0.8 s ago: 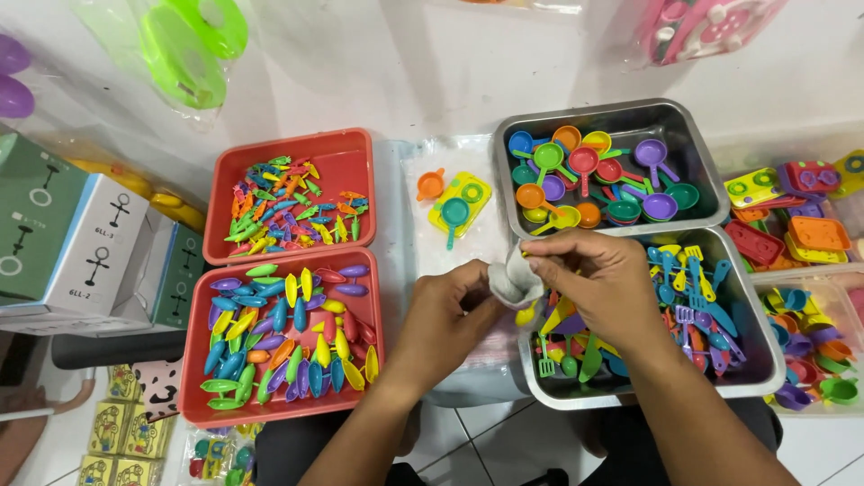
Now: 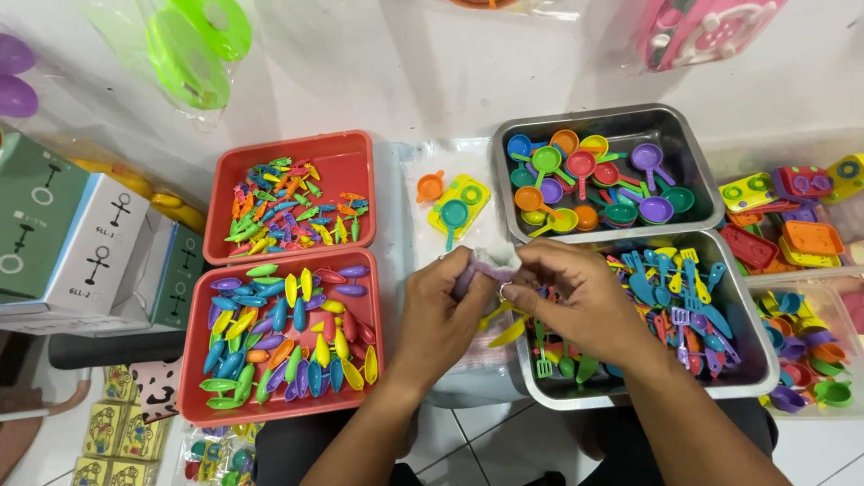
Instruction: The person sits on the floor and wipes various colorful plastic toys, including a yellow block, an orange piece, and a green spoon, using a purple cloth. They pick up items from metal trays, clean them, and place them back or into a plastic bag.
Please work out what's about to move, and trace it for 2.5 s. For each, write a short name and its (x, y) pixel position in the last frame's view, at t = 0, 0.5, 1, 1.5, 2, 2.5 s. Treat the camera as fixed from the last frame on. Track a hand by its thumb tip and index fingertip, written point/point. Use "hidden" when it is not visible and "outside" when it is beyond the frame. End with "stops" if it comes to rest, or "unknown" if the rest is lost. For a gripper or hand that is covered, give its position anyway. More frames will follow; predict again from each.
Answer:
purple cloth: (485, 270) (455, 253) (474, 279) (473, 273) (457, 259) (487, 274)
yellow toy utensil set: (510, 319) (539, 252) (526, 249) (513, 245) (539, 214) (529, 221)
left hand: (487, 275)/(484, 294) (429, 236)/(450, 262) (485, 255)/(481, 262) (480, 246)/(480, 255) (434, 238)/(459, 260) (494, 263)/(493, 255)
right hand: (508, 292)/(499, 270) (558, 248)/(561, 237) (522, 271)/(531, 258) (513, 262)/(514, 254) (552, 233)/(548, 236) (519, 271)/(524, 252)

